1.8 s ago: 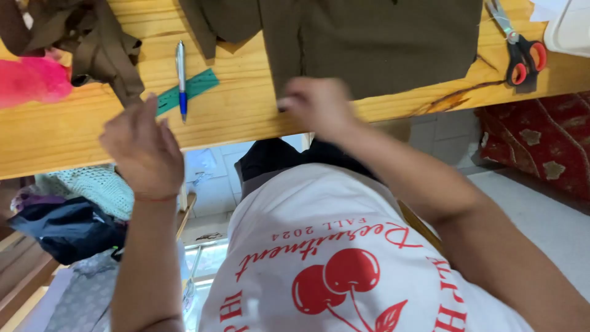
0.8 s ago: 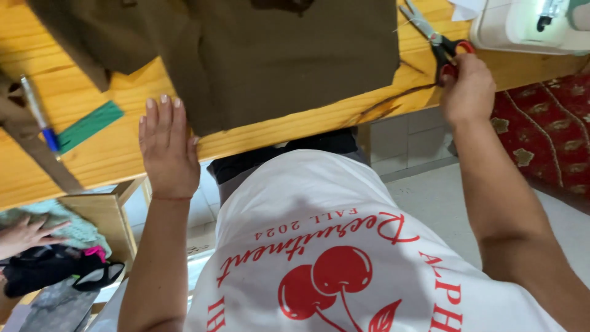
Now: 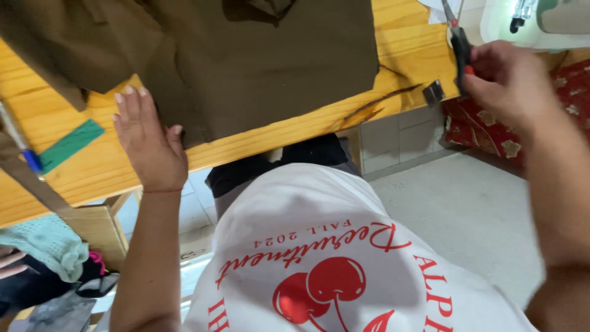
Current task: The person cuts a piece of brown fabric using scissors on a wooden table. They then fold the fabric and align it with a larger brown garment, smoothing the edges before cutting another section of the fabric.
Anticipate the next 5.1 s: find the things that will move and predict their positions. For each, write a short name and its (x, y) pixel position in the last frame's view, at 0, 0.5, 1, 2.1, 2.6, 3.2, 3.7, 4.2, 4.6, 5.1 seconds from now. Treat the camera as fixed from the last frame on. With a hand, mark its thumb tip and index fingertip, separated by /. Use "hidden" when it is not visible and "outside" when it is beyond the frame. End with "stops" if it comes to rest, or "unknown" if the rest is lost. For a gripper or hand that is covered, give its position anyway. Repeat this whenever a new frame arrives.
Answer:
red and black scissors: (458, 41) (464, 15) outside (446, 1) outside (430, 23) (423, 34) (422, 39) (420, 36) (418, 35)
left hand: (175, 122)/(143, 93) (292, 144)/(285, 116) (360, 143)/(361, 135) (400, 50)/(386, 40) (377, 33)/(370, 37) (379, 36)/(380, 37) stops
right hand: (465, 83)/(462, 65) (498, 38)/outside outside outside outside (453, 13)/(451, 4) (446, 24)/(448, 15) (445, 29)/(449, 18) (443, 25)/(447, 16) (442, 24)/(451, 13)

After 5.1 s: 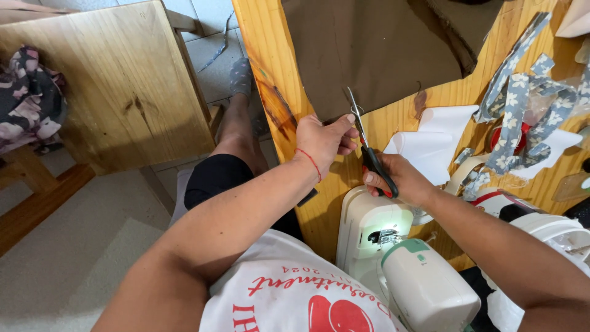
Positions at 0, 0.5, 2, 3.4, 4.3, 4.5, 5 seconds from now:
red and black scissors: (366, 148) (364, 142) (360, 127) (358, 115) (356, 101) (356, 101) (355, 93)
left hand: (349, 119)/(347, 122) (350, 119)/(347, 123) (335, 114)/(336, 126) (340, 118)/(332, 132) (341, 120)/(331, 131) (342, 122)/(334, 130) (342, 123)/(337, 130)
right hand: (360, 177)/(367, 182) (356, 170)/(365, 176) (349, 154)/(359, 165) (346, 141)/(354, 153) (343, 129)/(355, 147) (342, 128)/(353, 147) (343, 121)/(350, 141)

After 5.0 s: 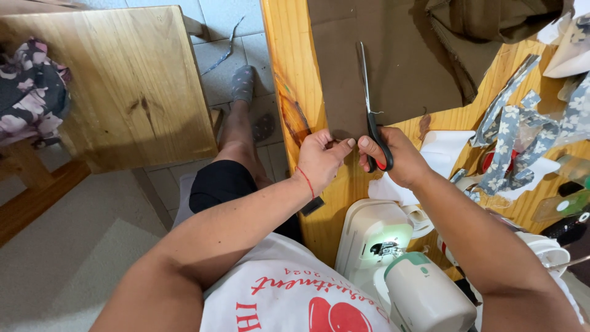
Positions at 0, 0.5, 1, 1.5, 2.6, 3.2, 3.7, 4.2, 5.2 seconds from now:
red and black scissors: (370, 113) (369, 104) (368, 100) (369, 90) (367, 81) (368, 70) (368, 61) (367, 52) (365, 30)
brown fabric strip: hidden hidden (342, 66) (340, 66) (341, 66) (340, 56) (340, 45) (337, 36) (336, 28)
right hand: (357, 138)/(361, 156) (358, 128)/(362, 148) (356, 125)/(361, 144) (360, 116)/(367, 133) (361, 106)/(364, 127) (360, 95)/(363, 119) (359, 86)/(363, 112) (357, 76)/(361, 103) (358, 52)/(357, 85)

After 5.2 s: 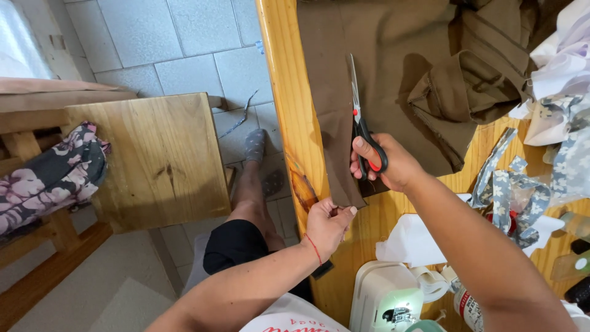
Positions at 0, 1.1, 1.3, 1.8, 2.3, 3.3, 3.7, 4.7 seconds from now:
red and black scissors: (358, 118) (357, 96) (358, 96) (357, 85) (355, 76) (356, 65) (354, 58) (357, 74)
brown fabric strip: (335, 111) (335, 106) (336, 104) (336, 105) (336, 104) (337, 101) (336, 100) (330, 96)
right hand: (353, 135)/(355, 160) (353, 111)/(356, 140) (353, 112)/(358, 141) (354, 101)/(359, 131) (354, 90)/(356, 123) (353, 86)/(363, 112) (350, 78)/(358, 104) (347, 93)/(354, 119)

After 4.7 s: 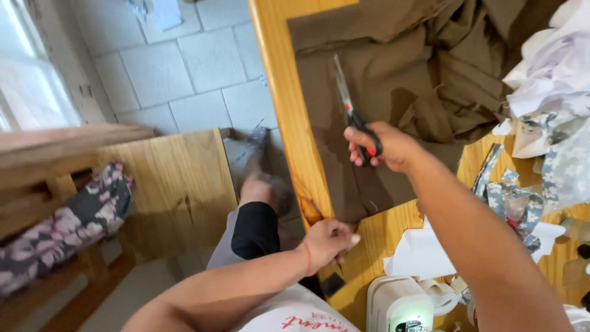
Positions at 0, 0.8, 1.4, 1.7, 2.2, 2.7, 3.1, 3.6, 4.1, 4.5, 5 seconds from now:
red and black scissors: (351, 113) (349, 125) (347, 110) (346, 113) (346, 112) (344, 102) (343, 99) (342, 93) (340, 86) stops
brown fabric strip: (330, 129) (322, 111) (324, 113) (322, 111) stops
left hand: (356, 239)/(351, 239) (311, 138)/(323, 67) stops
right hand: (344, 129)/(353, 149) (343, 149)/(351, 157) (343, 134)/(351, 144) (339, 138)/(350, 146) (340, 138)/(351, 145) (338, 127)/(348, 136) (336, 123)/(346, 134) (332, 116)/(345, 130) (332, 108)/(344, 123) (334, 109)/(342, 123) (332, 105)/(344, 121)

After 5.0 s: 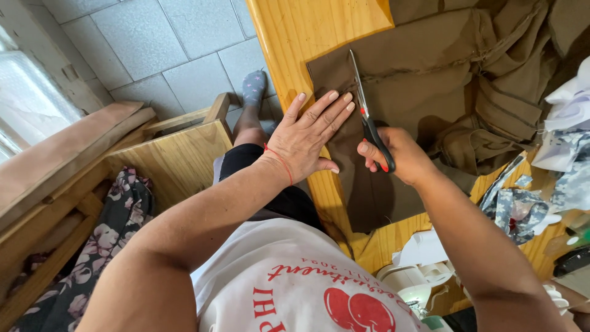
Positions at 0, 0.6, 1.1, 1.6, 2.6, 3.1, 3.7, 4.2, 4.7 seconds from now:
red and black scissors: (365, 115) (364, 109) (364, 108) (364, 104) (364, 97) (363, 92) (362, 89) (363, 83) (493, 183)
brown fabric strip: (344, 146) (344, 146) (344, 147) (343, 146) (345, 146) (346, 146) (346, 146) (345, 146) (345, 158)
right hand: (356, 144)/(368, 157) (355, 137)/(363, 149) (354, 136)/(365, 151) (357, 131)/(362, 145) (357, 125)/(367, 141) (357, 120)/(366, 135) (356, 119)/(368, 134) (353, 113)/(368, 129) (442, 211)/(453, 207)

